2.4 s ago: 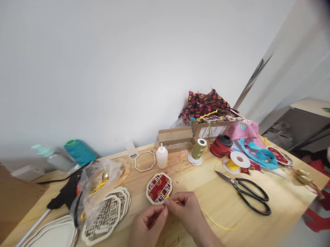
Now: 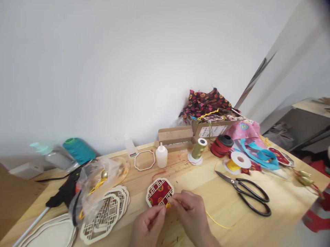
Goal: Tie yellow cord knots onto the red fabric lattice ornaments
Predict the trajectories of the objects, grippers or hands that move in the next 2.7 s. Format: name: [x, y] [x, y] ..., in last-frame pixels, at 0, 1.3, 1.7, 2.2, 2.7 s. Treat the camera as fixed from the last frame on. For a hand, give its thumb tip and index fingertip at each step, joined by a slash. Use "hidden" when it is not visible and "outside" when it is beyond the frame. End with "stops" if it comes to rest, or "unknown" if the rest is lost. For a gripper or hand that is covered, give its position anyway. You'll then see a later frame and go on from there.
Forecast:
left hand: [167, 211]/[172, 207] [170, 210]/[173, 208] [171, 213]/[174, 219] [171, 213]/[171, 213] [167, 212]/[169, 206]
right hand: [172, 198]/[170, 207] [167, 201]/[165, 206] [165, 204]/[165, 211] [167, 201]/[167, 207] [166, 199]/[166, 205]

